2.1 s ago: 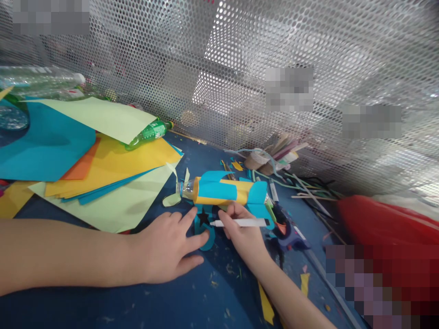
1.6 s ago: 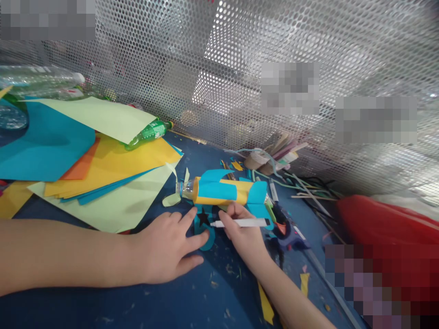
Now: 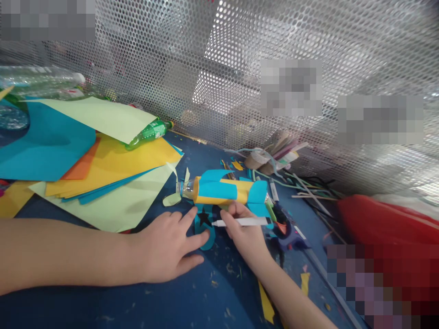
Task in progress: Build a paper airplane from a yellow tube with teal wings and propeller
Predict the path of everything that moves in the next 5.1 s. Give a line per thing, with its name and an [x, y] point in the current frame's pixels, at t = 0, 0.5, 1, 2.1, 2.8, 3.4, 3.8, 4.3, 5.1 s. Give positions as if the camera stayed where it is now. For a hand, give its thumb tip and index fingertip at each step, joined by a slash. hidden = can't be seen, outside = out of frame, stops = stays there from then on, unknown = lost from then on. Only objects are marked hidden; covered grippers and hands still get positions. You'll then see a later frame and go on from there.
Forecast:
yellow bottle airplane with teal wings: [219, 192] [219, 192] [218, 192] [223, 191] [222, 191] [229, 193] [228, 193] [227, 193] [202, 174]
white marker with black tip: [241, 222] [242, 222] [241, 221] [260, 236] [246, 249] [238, 263] [238, 265] [254, 266] [265, 214]
left hand: [202, 257]/[208, 232] [201, 259]/[208, 233] [201, 258]/[207, 233] [197, 188]/[206, 189] [242, 152]/[249, 149] [285, 179]/[271, 177] [238, 188]/[260, 179] [240, 197]/[257, 188] [214, 174]/[236, 139]
right hand: [221, 210]/[234, 221] [222, 210]/[236, 223] [222, 209]/[234, 221] [245, 208]/[243, 219] [225, 222]/[228, 235] [217, 238]/[219, 249] [217, 239]/[219, 249] [230, 235]/[231, 248] [253, 195]/[250, 204]

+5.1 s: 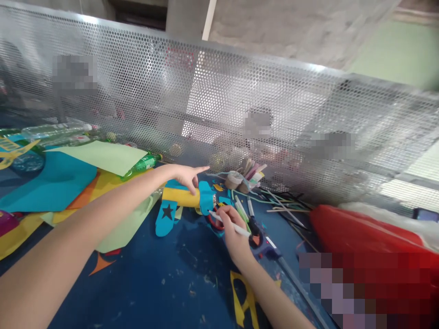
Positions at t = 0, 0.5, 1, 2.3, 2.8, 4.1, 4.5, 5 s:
white marker with black tip: [230, 224] [228, 204] [226, 210] [230, 209] [224, 211] [227, 209] [224, 207] [231, 208]
left hand: [193, 196]/[209, 167] [194, 192]/[206, 187] [204, 196]/[202, 193] [203, 197]/[206, 191] stops
right hand: [220, 209]/[219, 218] [221, 191]/[221, 202] [218, 196]/[223, 207] [222, 197]/[226, 208] [216, 198]/[221, 210] [219, 197]/[225, 209] [216, 196]/[221, 207] [225, 196]/[227, 203]

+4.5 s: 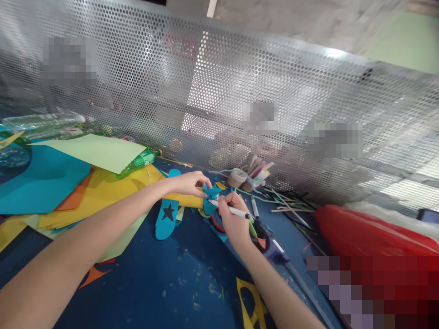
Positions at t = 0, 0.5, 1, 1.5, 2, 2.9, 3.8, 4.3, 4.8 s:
right hand: [220, 196]/[226, 209] [231, 197]/[233, 205] [226, 199]/[231, 208] [225, 198]/[230, 207] [225, 198]/[230, 208] [225, 198]/[230, 208] [235, 197]/[235, 206] [226, 200]/[229, 209] [222, 199]/[225, 211]

